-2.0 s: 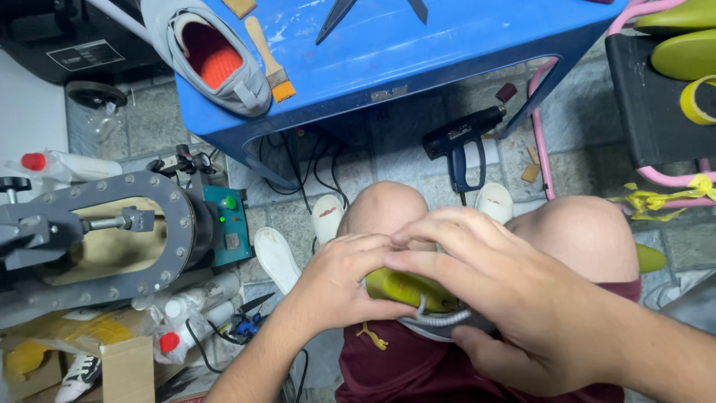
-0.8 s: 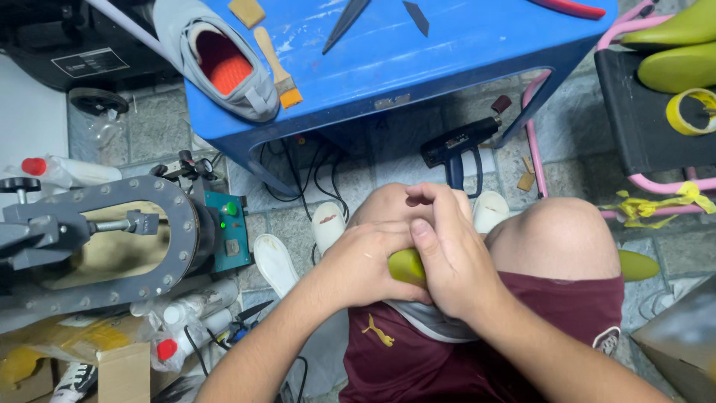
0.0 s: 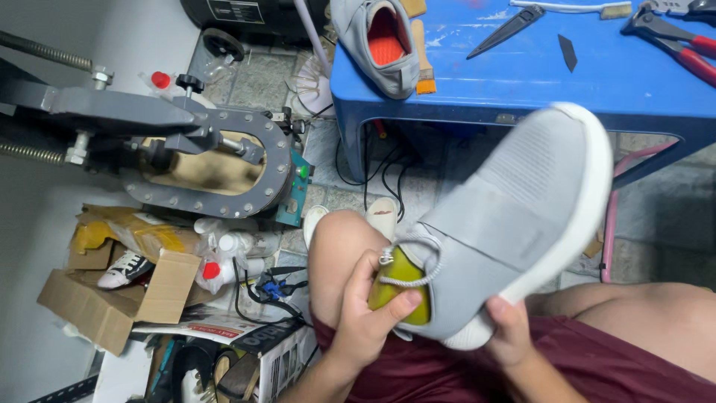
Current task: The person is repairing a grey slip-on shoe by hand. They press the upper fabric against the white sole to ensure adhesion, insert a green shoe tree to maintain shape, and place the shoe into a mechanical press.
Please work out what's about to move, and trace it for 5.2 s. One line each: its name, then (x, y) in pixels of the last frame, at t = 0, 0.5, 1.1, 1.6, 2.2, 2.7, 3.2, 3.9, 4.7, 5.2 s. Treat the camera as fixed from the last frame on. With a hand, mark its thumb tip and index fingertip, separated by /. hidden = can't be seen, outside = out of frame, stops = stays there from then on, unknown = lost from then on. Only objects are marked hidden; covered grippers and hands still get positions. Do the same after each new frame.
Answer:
grey slip-on shoe with white sole: (503, 229) (320, 219) (158, 214) (180, 187) (145, 167) (109, 162) stops
green shoe tree: (399, 287) (310, 313) (153, 235) (170, 193) (166, 167) (119, 162) stops
grey metal sliding press clamp: (229, 144) (229, 144) (229, 144) (229, 144) (229, 144) (183, 155) (175, 155) (164, 157) (155, 155) (127, 154)
left hand: (415, 289)/(395, 245) (336, 271)/(306, 235) (162, 207)/(184, 212) (172, 172)/(167, 175) (180, 151)/(154, 157) (138, 162)/(127, 152) (144, 155)/(125, 150) (136, 157)/(125, 148) (131, 159)/(109, 153) (114, 159)/(94, 157)
right hand: (481, 298)/(472, 249) (354, 259)/(354, 219) (197, 258)/(172, 205) (202, 211)/(180, 170) (196, 196)/(187, 153) (202, 158)/(202, 152) (196, 158)/(183, 143) (193, 162)/(179, 133) (180, 157)/(155, 126) (135, 115)/(127, 106)

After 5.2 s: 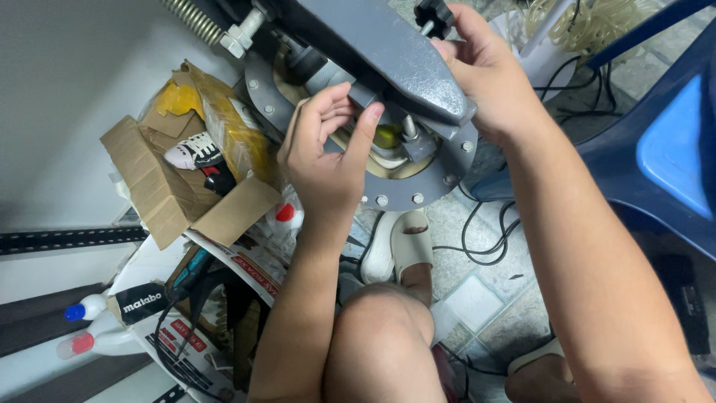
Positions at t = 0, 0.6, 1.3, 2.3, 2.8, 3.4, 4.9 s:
grey metal sliding press clamp: (375, 103) (394, 123) (384, 125) (381, 115) (386, 119) (385, 131) (338, 104)
left hand: (373, 114)/(348, 92) (428, 160)/(404, 137) (421, 163)/(386, 126) (389, 128)/(374, 102) (393, 133)/(375, 108) (436, 175)/(404, 140) (354, 115)/(337, 97)
right hand: (425, 55)/(418, 31) (409, 144)/(418, 126) (414, 154)/(417, 123) (422, 137)/(419, 130) (409, 141)/(417, 120) (428, 138)/(423, 90) (394, 70)/(387, 27)

